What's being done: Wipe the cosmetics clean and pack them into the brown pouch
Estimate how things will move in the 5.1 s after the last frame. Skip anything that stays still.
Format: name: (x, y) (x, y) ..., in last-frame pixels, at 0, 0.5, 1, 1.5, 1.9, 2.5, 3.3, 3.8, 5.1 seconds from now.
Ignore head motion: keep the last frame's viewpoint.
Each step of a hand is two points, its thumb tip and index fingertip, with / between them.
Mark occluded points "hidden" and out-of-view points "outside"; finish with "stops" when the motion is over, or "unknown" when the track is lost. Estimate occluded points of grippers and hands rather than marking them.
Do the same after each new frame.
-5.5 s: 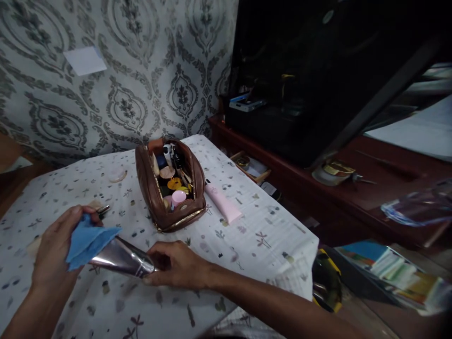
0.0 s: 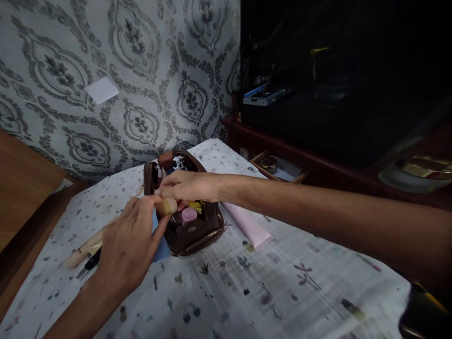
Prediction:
small pale yellow jar: (167, 206) (168, 194) (169, 196) (170, 198) (171, 199) (170, 199) (168, 195) hidden (172, 199)
left hand: (162, 211)/(158, 207) (157, 209)/(149, 189) (149, 206)/(147, 194) (154, 205)/(155, 193) (156, 209)/(159, 199) (157, 211)/(156, 196) (153, 212)/(154, 199) stops
right hand: (157, 196)/(161, 200) (166, 201)/(163, 196) unknown

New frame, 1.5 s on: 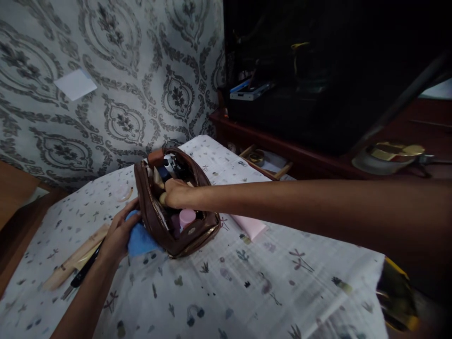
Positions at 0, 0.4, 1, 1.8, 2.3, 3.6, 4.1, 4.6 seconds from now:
left hand: (147, 208)/(147, 195) (150, 212)/(151, 201) (150, 214)/(148, 198) (147, 215)/(146, 202) stops
right hand: (165, 202)/(167, 200) (170, 204)/(166, 199) (170, 203)/(164, 202) (168, 187)/(168, 191) unknown

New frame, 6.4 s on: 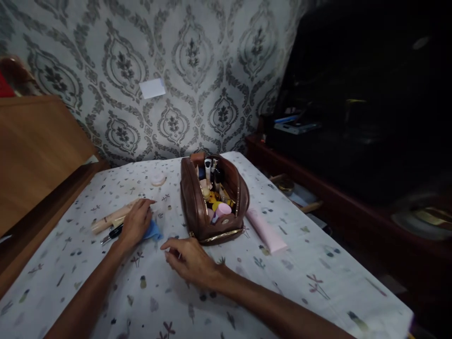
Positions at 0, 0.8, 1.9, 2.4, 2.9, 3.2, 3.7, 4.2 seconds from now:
blue cloth: (152, 232) (161, 199) (161, 199) (161, 206) (162, 213) (163, 217) (160, 228) (169, 230)
round clear powder jar with rose-gold lid: (158, 179) (162, 177) (169, 184) (173, 194) (170, 201) (169, 215) (172, 234) (175, 241)
left hand: (150, 210)/(156, 204) (164, 183)/(159, 171) (174, 188)/(168, 178) (177, 195)/(168, 188) (175, 204)/(167, 196) (173, 219)/(163, 212) (170, 216)/(169, 213) (175, 219)/(175, 217)
right hand: (169, 255)/(160, 253) (173, 265)/(166, 264) (174, 261)/(166, 263) (173, 259)/(166, 261) (175, 261)/(166, 262) (174, 260)/(166, 261) (175, 254)/(175, 225) (175, 255)/(175, 225)

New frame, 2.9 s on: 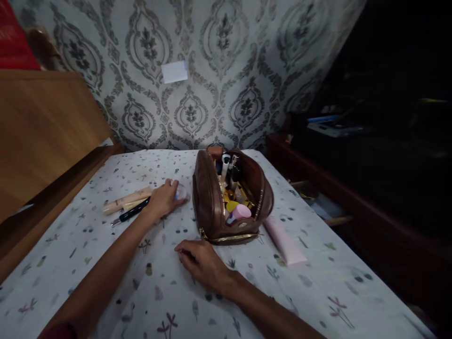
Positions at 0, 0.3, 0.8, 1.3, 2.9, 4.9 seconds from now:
blue cloth: (172, 204) (172, 209) (170, 220) (178, 223) (169, 242) (154, 245)
round clear powder jar with rose-gold lid: (181, 193) (179, 207) (182, 226) (185, 232) (176, 250) (183, 239)
left hand: (185, 197)/(178, 187) (182, 212)/(172, 203) (182, 209)/(180, 206) (186, 213)/(184, 210) (175, 261)/(176, 222) (174, 234)/(165, 221)
right hand: (181, 255)/(172, 254) (181, 254)/(173, 253) (182, 248)/(184, 219) (182, 249)/(185, 218) (167, 267)/(175, 220) (164, 269)/(183, 216)

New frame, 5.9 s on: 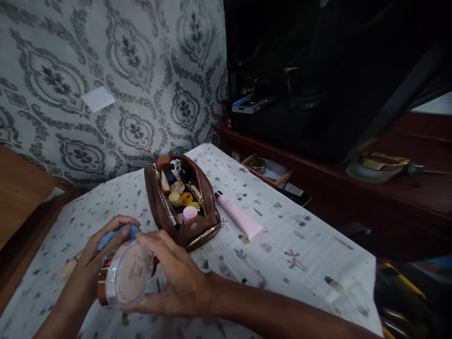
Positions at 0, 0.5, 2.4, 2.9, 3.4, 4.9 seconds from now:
blue cloth: (117, 235) (121, 214) hidden (162, 205) hidden (141, 204)
small pale yellow jar: (174, 199) (174, 199) hidden hidden hidden (153, 190)
round clear powder jar with rose-gold lid: (126, 275) (139, 244) hidden (177, 167) (180, 163) (175, 194)
left hand: (136, 225)/(134, 226) (145, 212)/(142, 210) unknown
right hand: (119, 322)/(132, 233) (124, 290)/(145, 208) unknown

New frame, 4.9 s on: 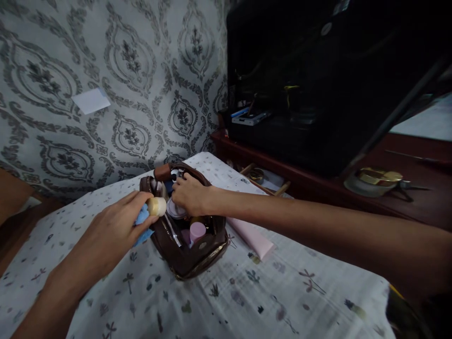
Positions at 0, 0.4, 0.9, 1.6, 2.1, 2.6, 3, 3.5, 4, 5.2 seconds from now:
blue cloth: (143, 223) (149, 212) (155, 194) (160, 179) (158, 179) (144, 194) (143, 263) stops
small pale yellow jar: (157, 206) (163, 198) (174, 171) (172, 196) (199, 215) (193, 213) (190, 217) (181, 225) stops
left hand: (157, 212)/(155, 204) (166, 204)/(160, 196) unknown
right hand: (184, 204)/(181, 202) (161, 206)/(157, 197) (167, 180)/(176, 166) (179, 196)/(170, 202) (180, 187)/(173, 192) (189, 205)/(181, 209) (197, 210)/(190, 218) (188, 225)/(182, 225) (189, 213)/(187, 215) (236, 242)/(237, 218)

